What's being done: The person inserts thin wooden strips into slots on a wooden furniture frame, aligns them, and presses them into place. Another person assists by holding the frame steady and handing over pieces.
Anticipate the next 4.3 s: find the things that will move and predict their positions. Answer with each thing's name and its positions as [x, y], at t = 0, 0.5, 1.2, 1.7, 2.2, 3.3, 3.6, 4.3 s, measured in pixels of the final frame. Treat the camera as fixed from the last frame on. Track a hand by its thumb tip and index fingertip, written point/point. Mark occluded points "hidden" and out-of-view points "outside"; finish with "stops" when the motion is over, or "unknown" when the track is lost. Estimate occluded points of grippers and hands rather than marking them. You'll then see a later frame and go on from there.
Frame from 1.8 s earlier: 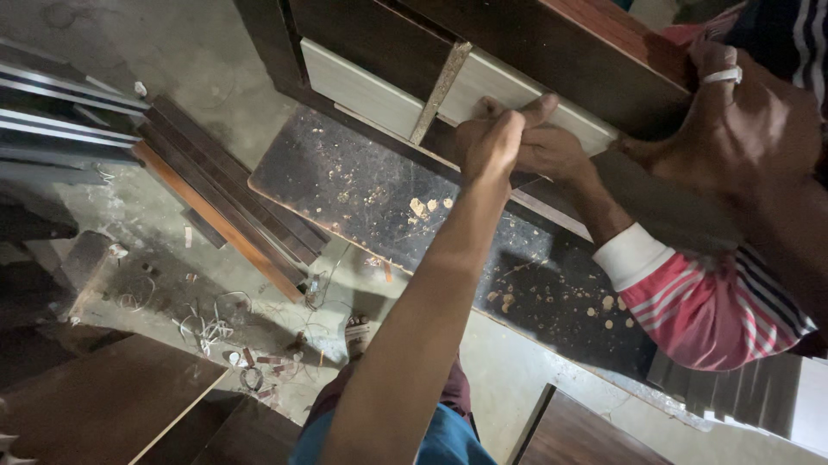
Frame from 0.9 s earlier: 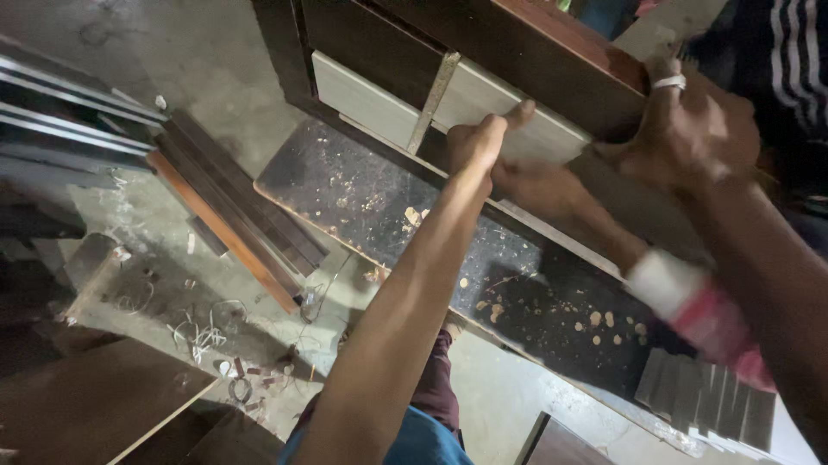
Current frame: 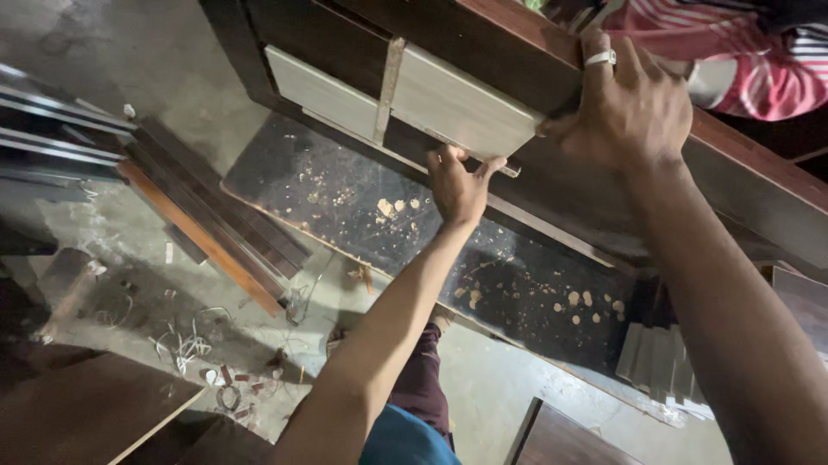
left hand: [505, 159]/[461, 155] [496, 165]/[461, 148] [435, 63]/[433, 89] [425, 54]/[419, 68] [435, 64]/[428, 93] [429, 60]/[427, 81] [432, 58]/[418, 94] [424, 57]/[429, 81]
right hand: [545, 127]/[596, 34] [543, 127]/[584, 15] [521, 128]/outside [509, 116]/[547, 24] [452, 136]/[444, 103] [455, 73]/[433, 90] [458, 86]/[444, 101] [450, 74]/[438, 91]

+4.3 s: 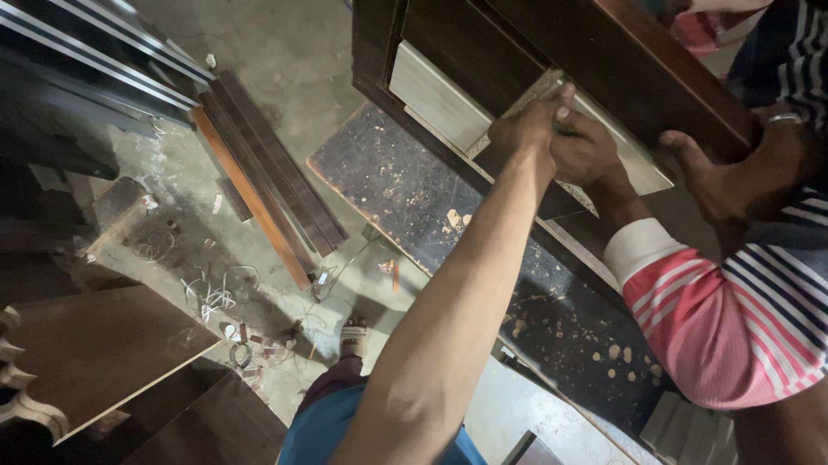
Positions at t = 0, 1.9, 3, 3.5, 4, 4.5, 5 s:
thin chipboard spacer strip: [521, 106] [520, 87] [542, 174] [660, 221] [654, 214] [670, 210] [615, 214]
thin dark-faced wooden strip: [576, 195] [576, 195] [576, 195] [576, 195] [564, 262] [578, 291] [578, 291]
left hand: [562, 93]/[551, 115] [546, 85]/[530, 73] [554, 192]/[551, 160] [680, 217]/[697, 194] [676, 218]/[685, 194] [687, 217]/[694, 197] [663, 213]/[698, 180]
right hand: [566, 111]/[550, 125] [526, 131]/[530, 119] [664, 200]/[736, 178] [644, 244]/[633, 245] [582, 270]/[564, 268] [584, 265]/[606, 258] [584, 226]/[594, 225]

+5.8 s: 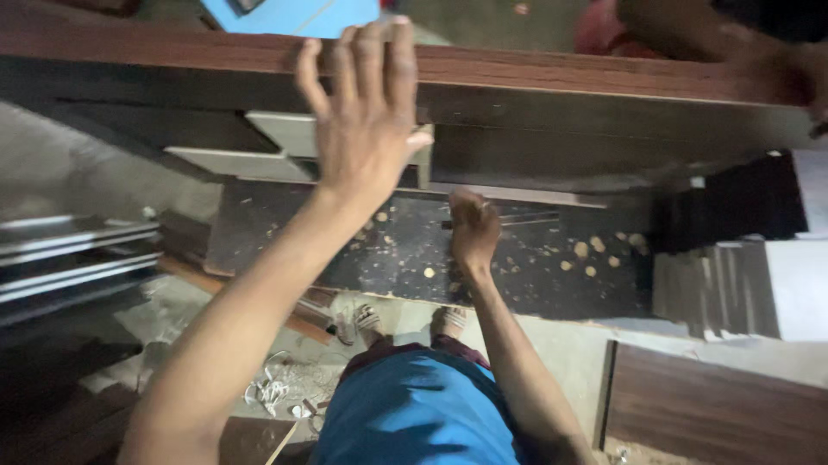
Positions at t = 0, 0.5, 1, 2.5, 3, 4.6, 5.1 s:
thin chipboard spacer strip: [424, 155] [432, 142] [434, 142] [427, 149] [413, 155] [435, 174] [435, 174]
white laminated square panel: [798, 288] [798, 288] [821, 281] [725, 320] [517, 196] [464, 173] [462, 174]
left hand: [435, 141]/[394, 22] [396, 126]/[371, 32] [396, 127]/[372, 27] [412, 120]/[384, 30] [415, 128]/[391, 34] unknown
right hand: [462, 201]/[458, 195] [709, 311]/[666, 306] [785, 319]/[784, 322] [680, 314]/[693, 307] [555, 199]/[574, 184] [490, 172]/[490, 171] [481, 163]/[475, 169]

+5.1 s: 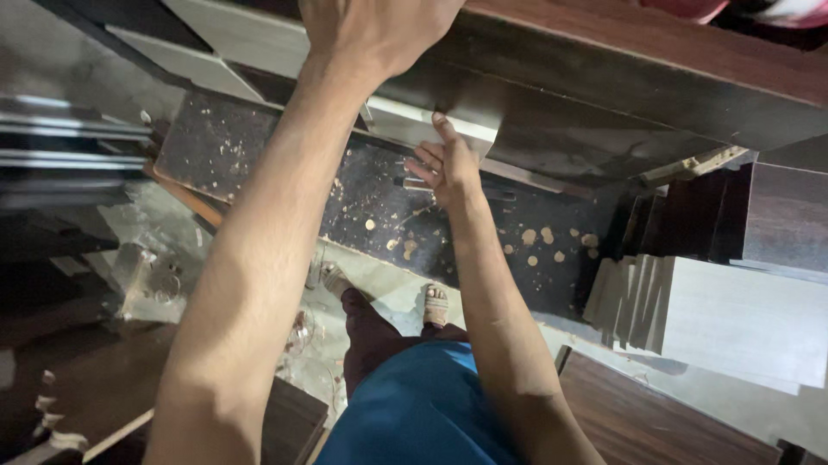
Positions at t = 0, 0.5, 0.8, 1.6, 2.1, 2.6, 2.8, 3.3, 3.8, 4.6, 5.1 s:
white laminated square panel: [427, 130] [425, 129] [421, 128] [442, 127] [464, 112] [470, 114] [467, 115] [464, 115] [453, 120] stops
right hand: [437, 115]/[440, 126] [422, 115]/[431, 125] [418, 114]/[426, 123] [437, 114]/[433, 117] [428, 138]/[417, 127] [405, 88]/[379, 97] [402, 89]/[377, 104] [399, 88]/[374, 98] [407, 101]/[386, 112] [402, 95]/[381, 102] [406, 98]/[384, 100]

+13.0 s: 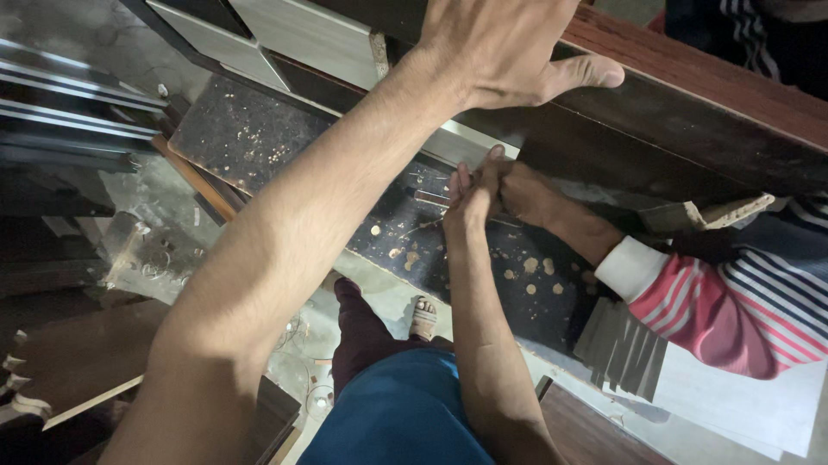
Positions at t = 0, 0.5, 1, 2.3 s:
thin dark-faced wooden strip: [440, 201] [440, 201] [453, 212] [474, 145]
right hand: [499, 152]/[485, 160] [498, 153]/[487, 162] [471, 225]/[479, 212] outside

